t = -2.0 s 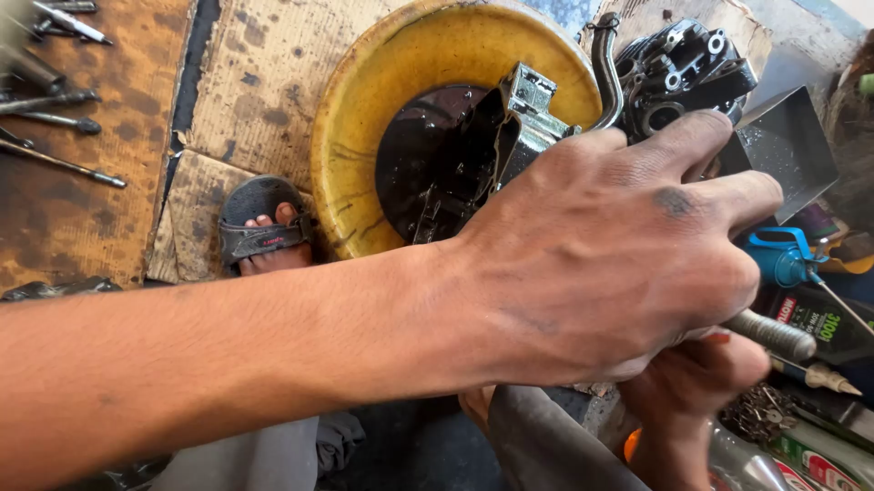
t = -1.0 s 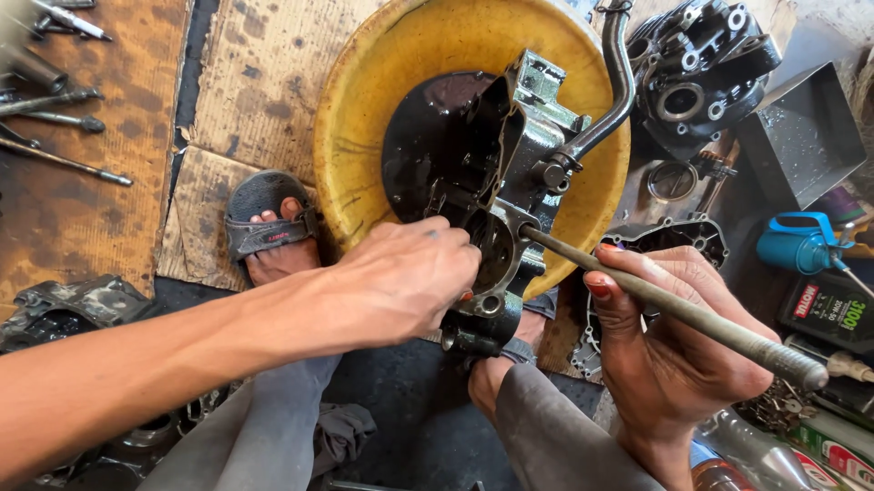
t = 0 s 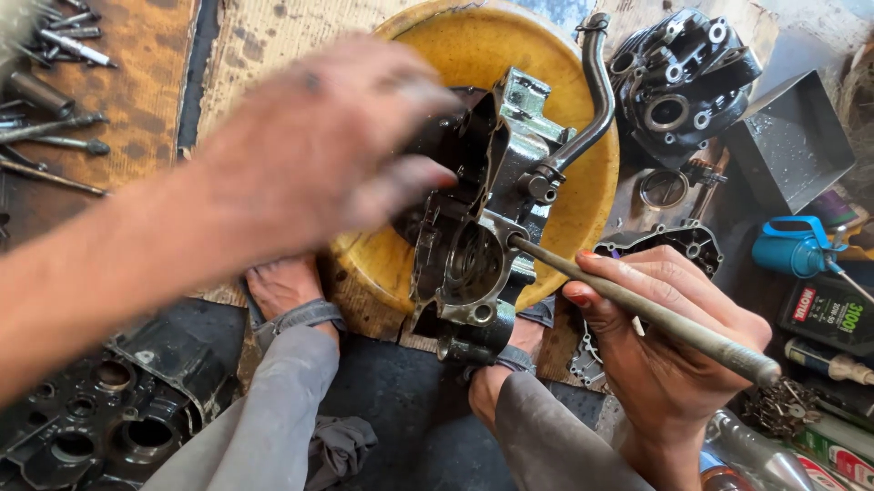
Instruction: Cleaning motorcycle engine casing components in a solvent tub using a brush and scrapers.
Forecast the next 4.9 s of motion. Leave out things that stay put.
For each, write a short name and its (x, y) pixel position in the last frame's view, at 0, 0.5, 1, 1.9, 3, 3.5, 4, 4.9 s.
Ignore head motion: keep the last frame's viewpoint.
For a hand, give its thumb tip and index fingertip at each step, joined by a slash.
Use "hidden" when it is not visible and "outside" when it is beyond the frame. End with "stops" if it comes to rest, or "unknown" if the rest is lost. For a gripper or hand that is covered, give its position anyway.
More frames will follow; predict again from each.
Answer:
black engine casing with long stud and hose: (494, 205) (519, 157) (591, 169) (577, 164) (558, 161) (536, 150) (538, 148) (548, 160)
wooden-handled paintbrush: hidden hidden (502, 252) (613, 278) (623, 196) (656, 29) (661, 71) (621, 100)
left hand: (435, 183)/(439, 105) (693, 353)/(708, 314) (586, 327)/(612, 284) (554, 311)/(575, 271) (527, 322)/(572, 276) (535, 329)/(580, 282) (552, 341)/(591, 292) (532, 340)/(591, 296)
right hand: (580, 265)/(604, 238) (647, 260)/(660, 254) (509, 282)/(520, 245) (602, 282)/(607, 267) (609, 195)/(610, 184) (636, 43)/(628, 19) (630, 88)/(619, 60) (636, 97)/(621, 92)

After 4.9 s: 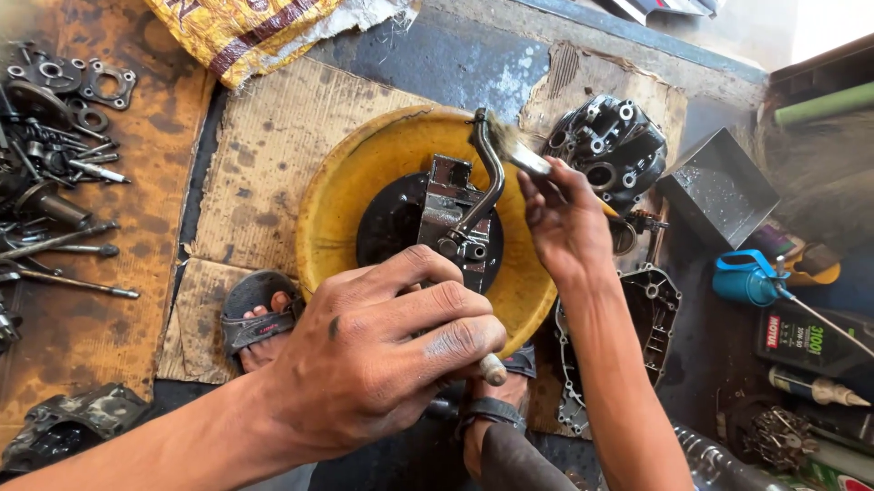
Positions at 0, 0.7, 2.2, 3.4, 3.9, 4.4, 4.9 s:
black engine casing with long stud and hose: (455, 235) (458, 240) (465, 247) (464, 254) (461, 251) (453, 261) (446, 263)
wooden-handled paintbrush: (549, 170) (525, 173) (549, 304) (557, 251) (579, 315) (540, 290) (530, 236)
left hand: (465, 371)/(495, 329) (472, 372)/(490, 334) (455, 364)/(465, 329) (442, 399)/(464, 361) (433, 400)/(445, 363) (374, 385)/(364, 361) (316, 383)/(314, 354)
right hand: (559, 168)/(549, 164) (546, 168)/(536, 171) (541, 311)/(537, 299) (543, 245)/(539, 233) (570, 309)/(572, 297) (539, 297)/(534, 278) (545, 237)/(535, 222)

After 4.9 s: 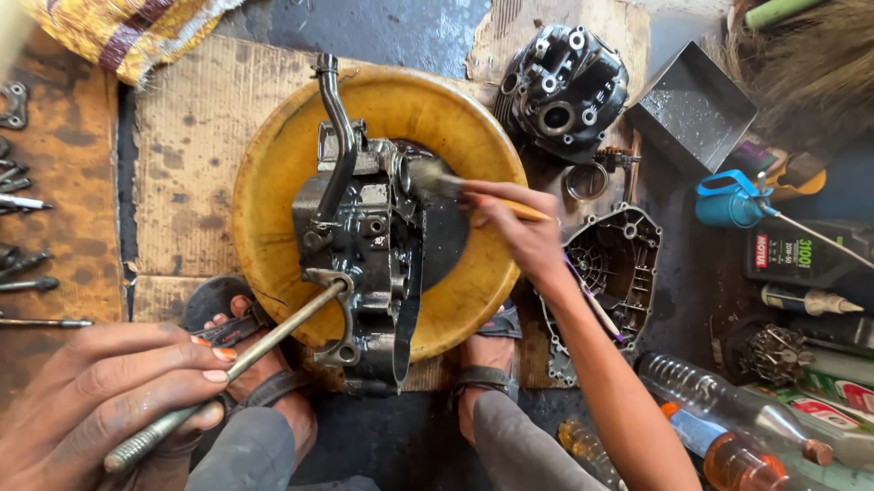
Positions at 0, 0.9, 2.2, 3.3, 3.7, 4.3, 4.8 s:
black engine casing with long stud and hose: (362, 245) (332, 250) (248, 267) (248, 264) (258, 262) (238, 266) (236, 266)
wooden-handled paintbrush: (475, 195) (458, 258) (499, 286) (473, 292) (479, 248) (511, 284) (522, 280)
left hand: (228, 403)/(217, 373) (240, 390)/(211, 368) (269, 405)/(240, 371) (268, 405)/(234, 371) (256, 408)/(227, 372) (257, 406)/(222, 368) (250, 399)/(234, 366)
right hand: (490, 193)/(478, 179) (450, 263)/(441, 249) (514, 314)/(514, 278) (491, 318)/(487, 273) (479, 244)/(468, 231) (518, 280)/(503, 260) (551, 337)/(554, 276)

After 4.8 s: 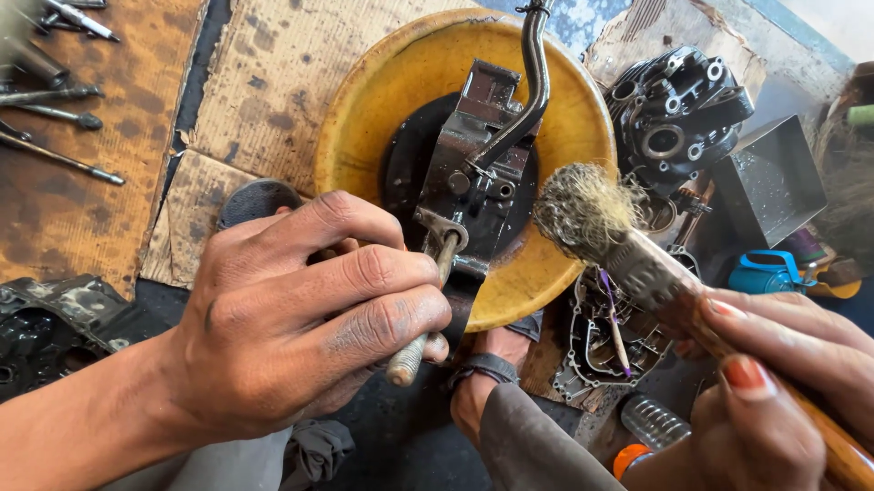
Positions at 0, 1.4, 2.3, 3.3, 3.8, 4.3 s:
wooden-handled paintbrush: (696, 311) (676, 300) (551, 227) (670, 286) (663, 284) (661, 284)
right hand: (713, 379)/(746, 321) (705, 321)/(701, 280) (546, 222)/(545, 205) (701, 303)/(695, 267) (688, 290)/(680, 265) (685, 284)/(679, 259)

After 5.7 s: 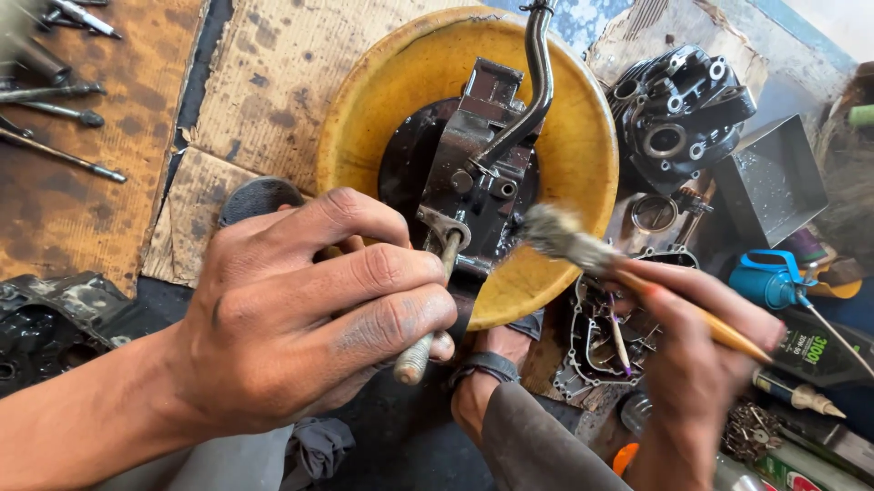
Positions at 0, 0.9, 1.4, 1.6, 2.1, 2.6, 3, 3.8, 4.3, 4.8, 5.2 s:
wooden-handled paintbrush: (635, 284) (674, 282) (668, 282) (628, 262) (652, 266) (599, 262) (690, 291) (617, 364) (646, 307) (546, 264) (694, 285)
left hand: (440, 334)/(448, 294) (447, 334)/(456, 296) (449, 335)/(459, 291) (450, 339)/(459, 295) (445, 334)/(459, 298) (460, 340)/(465, 295) (467, 342)/(471, 295) (468, 332)/(469, 295) (455, 331)/(457, 296) stops
right hand: (661, 287)/(640, 256) (707, 307)/(703, 264) (695, 304)/(689, 260) (642, 251)/(637, 223) (666, 266)/(659, 244) (611, 268)/(607, 250) (731, 341)/(719, 291) (646, 382)/(617, 343) (671, 313)/(655, 291) (554, 263)/(546, 251) (729, 320)/(714, 285)

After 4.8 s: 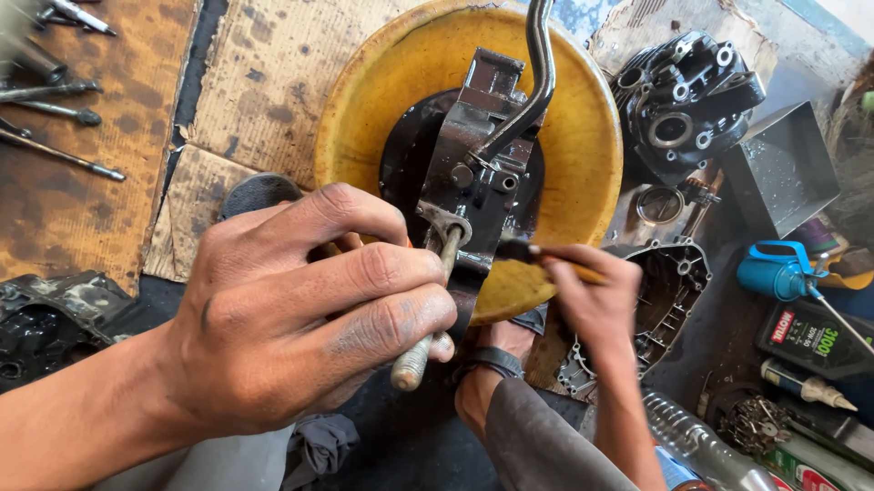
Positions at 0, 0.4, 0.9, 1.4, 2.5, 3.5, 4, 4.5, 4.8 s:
wooden-handled paintbrush: (546, 259) (695, 280) (680, 273) (676, 266) (546, 261) (684, 257) (677, 255) (670, 254) (661, 248)
left hand: (451, 337)/(453, 294) (447, 335)/(452, 298) (450, 339)/(465, 297) (456, 342)/(470, 299) (452, 338)/(448, 293) (464, 339)/(469, 292) stops
right hand: (554, 258)/(546, 246) (732, 315)/(716, 280) (720, 295)/(707, 261) (712, 289)/(699, 251) (552, 255)/(544, 242) (731, 293)/(713, 256) (724, 282)/(701, 247) (715, 285)/(696, 245) (683, 248)/(670, 230)

